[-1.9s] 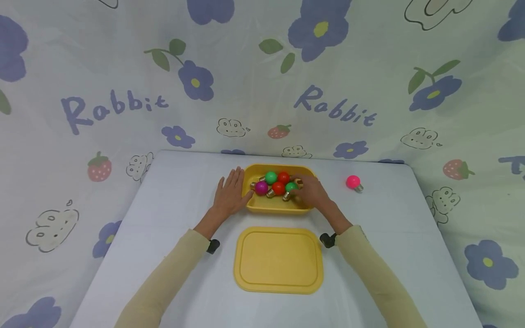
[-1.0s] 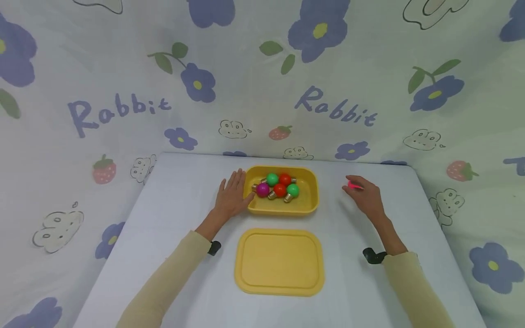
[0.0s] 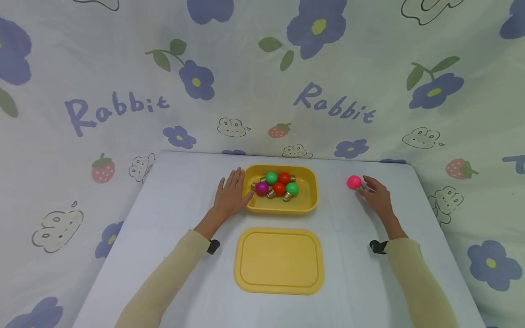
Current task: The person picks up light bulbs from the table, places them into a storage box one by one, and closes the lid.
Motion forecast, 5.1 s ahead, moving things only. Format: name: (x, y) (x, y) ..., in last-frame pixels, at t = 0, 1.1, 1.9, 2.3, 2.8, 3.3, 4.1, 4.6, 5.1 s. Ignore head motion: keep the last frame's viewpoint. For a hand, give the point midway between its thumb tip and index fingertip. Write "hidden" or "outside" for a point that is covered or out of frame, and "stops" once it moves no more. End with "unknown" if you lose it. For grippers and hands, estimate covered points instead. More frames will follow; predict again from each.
pink light bulb: (354, 182) (333, 183) (286, 197) (285, 199) (285, 200) (281, 205) stops
right hand: (354, 183) (326, 182) (276, 199) (275, 201) (276, 203) (276, 203) (290, 196) (312, 203) (326, 234)

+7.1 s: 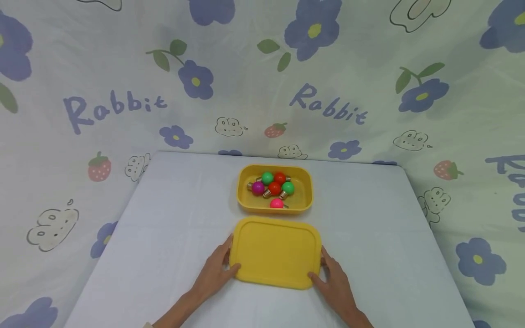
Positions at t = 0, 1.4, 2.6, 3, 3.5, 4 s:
yellow plastic lid: (275, 252) (278, 189) stops
left hand: (227, 251) (227, 188) (230, 188) stops
right hand: (308, 262) (310, 196) (301, 192) stops

